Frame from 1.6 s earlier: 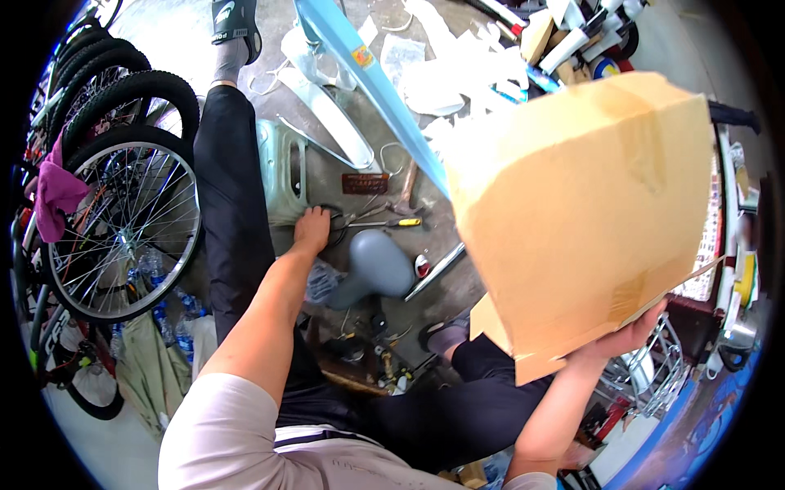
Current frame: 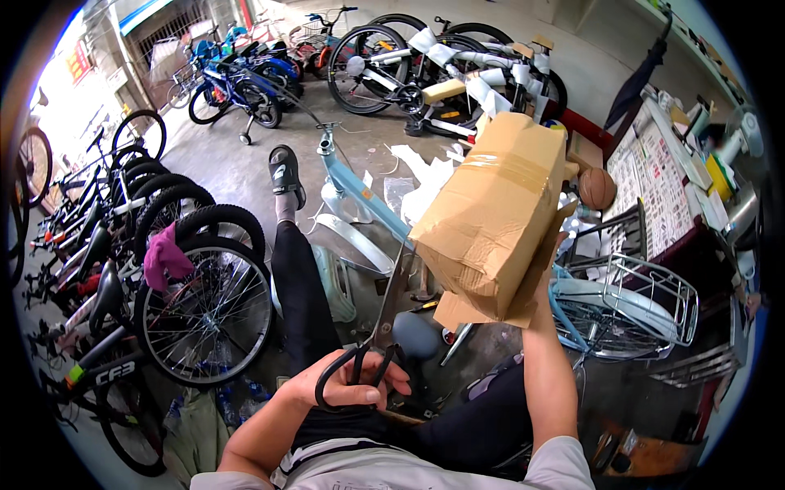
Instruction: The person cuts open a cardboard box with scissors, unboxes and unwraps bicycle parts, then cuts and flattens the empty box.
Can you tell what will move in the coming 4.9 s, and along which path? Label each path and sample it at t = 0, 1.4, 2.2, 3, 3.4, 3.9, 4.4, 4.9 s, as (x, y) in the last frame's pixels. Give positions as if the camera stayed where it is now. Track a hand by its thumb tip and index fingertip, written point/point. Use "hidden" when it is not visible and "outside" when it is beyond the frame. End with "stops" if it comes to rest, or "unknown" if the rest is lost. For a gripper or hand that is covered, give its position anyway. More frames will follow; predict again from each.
brown cardboard box: (494, 220) (390, 211) (498, 187) (499, 186) (495, 186) (480, 188) (467, 198) (479, 197)
large black-handled scissors: (374, 337) (418, 339) (407, 346) (453, 321) (443, 302) (432, 298) (415, 291) (368, 329)
left hand: (378, 394)/(399, 376) (429, 384)/(428, 372) (418, 402)/(428, 383) (461, 366)/(457, 350) (453, 340)/(451, 324) (448, 336)/(444, 330) (439, 325)/(428, 337) (386, 343)/(372, 354)
right hand: (560, 224)/(523, 207) (500, 259)/(485, 289) (507, 274)/(494, 266) (509, 277)/(498, 260) (501, 280)/(501, 261) (495, 280)/(493, 261) (488, 282)/(486, 264) (518, 258)/(508, 245)

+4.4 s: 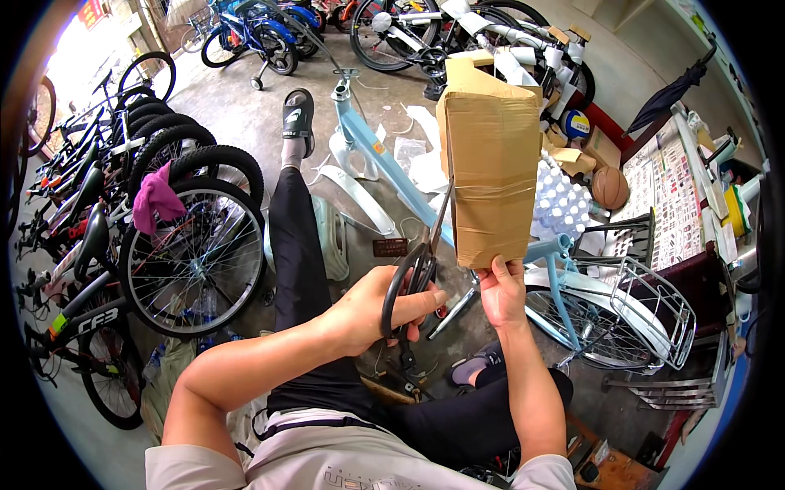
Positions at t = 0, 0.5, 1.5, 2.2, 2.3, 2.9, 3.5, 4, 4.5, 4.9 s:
brown cardboard box: (491, 165) (504, 167) (491, 170) (464, 193) (464, 192) (469, 189) (430, 188) (457, 189) (448, 204) (438, 211)
large black-handled scissors: (427, 255) (364, 289) (353, 284) stops
left hand: (447, 297)/(431, 309) (380, 307)/(363, 316) (400, 258)/(399, 241) (462, 252)/(454, 228) (467, 261)/(458, 229) (473, 212)/(475, 166) (402, 226)/(416, 178) (368, 141)/(339, 89) (362, 201)/(365, 193) (349, 218)/(354, 210)
right hand: (499, 258)/(500, 239) (535, 239)/(527, 223) (548, 244)/(538, 222) (531, 227)/(514, 215) (531, 227)/(512, 213) (468, 255)/(528, 204) (507, 242)/(520, 207) (530, 236)/(525, 227) (524, 242)/(521, 229) (512, 256)/(507, 237)

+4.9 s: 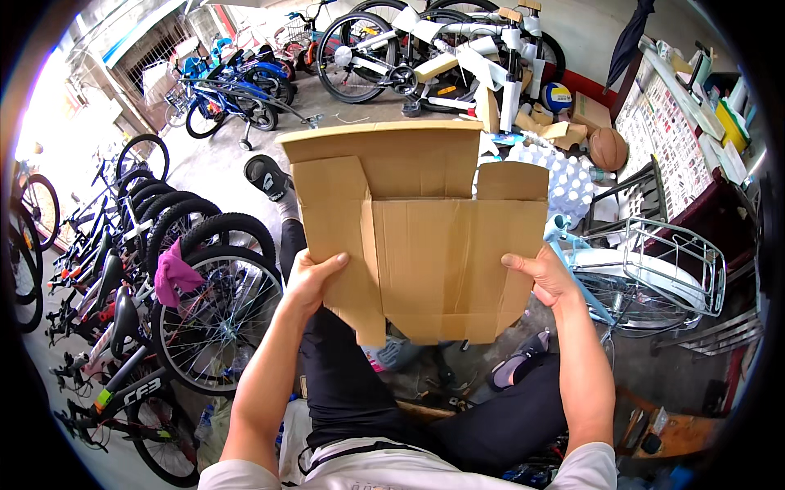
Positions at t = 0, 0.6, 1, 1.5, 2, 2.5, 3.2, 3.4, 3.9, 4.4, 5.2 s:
brown cardboard box: (423, 230) (417, 261) (415, 263) (414, 254) (431, 246) (431, 243) (439, 254) (430, 265) (452, 254) (471, 218) (419, 276)
left hand: (343, 258)/(347, 248) (349, 298)/(355, 282) (346, 303)/(354, 285) (361, 291)/(360, 278) (410, 288)/(404, 285) (398, 266)/(390, 264) (390, 283)/(394, 272) (401, 307)/(417, 293) (447, 327)/(448, 298) (459, 335)/(451, 310) (371, 333)/(376, 321)
right hand: (507, 253)/(500, 236) (498, 256)/(499, 234) (517, 264)/(502, 244) (499, 263)/(496, 248) (490, 249)/(514, 214) (491, 244)/(509, 213) (535, 249)/(506, 254) (475, 273)/(481, 249) (482, 247)/(499, 228) (503, 220)/(505, 222) (447, 280)/(448, 275)

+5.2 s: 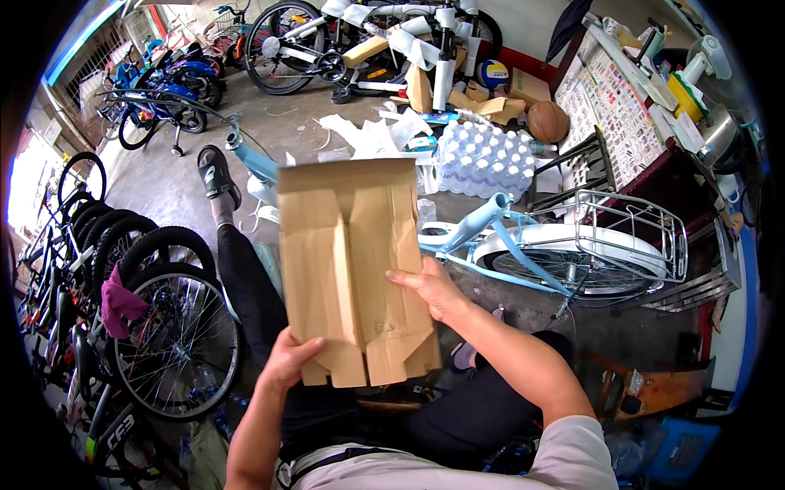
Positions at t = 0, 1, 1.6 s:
brown cardboard box: (356, 272) (383, 130) (503, 82)
left hand: (316, 339)/(320, 325) (326, 139)/(324, 116) (471, 60)/(462, 65)
right hand: (385, 274)/(386, 267) (410, 274)/(416, 269) (384, 324)/(389, 322)

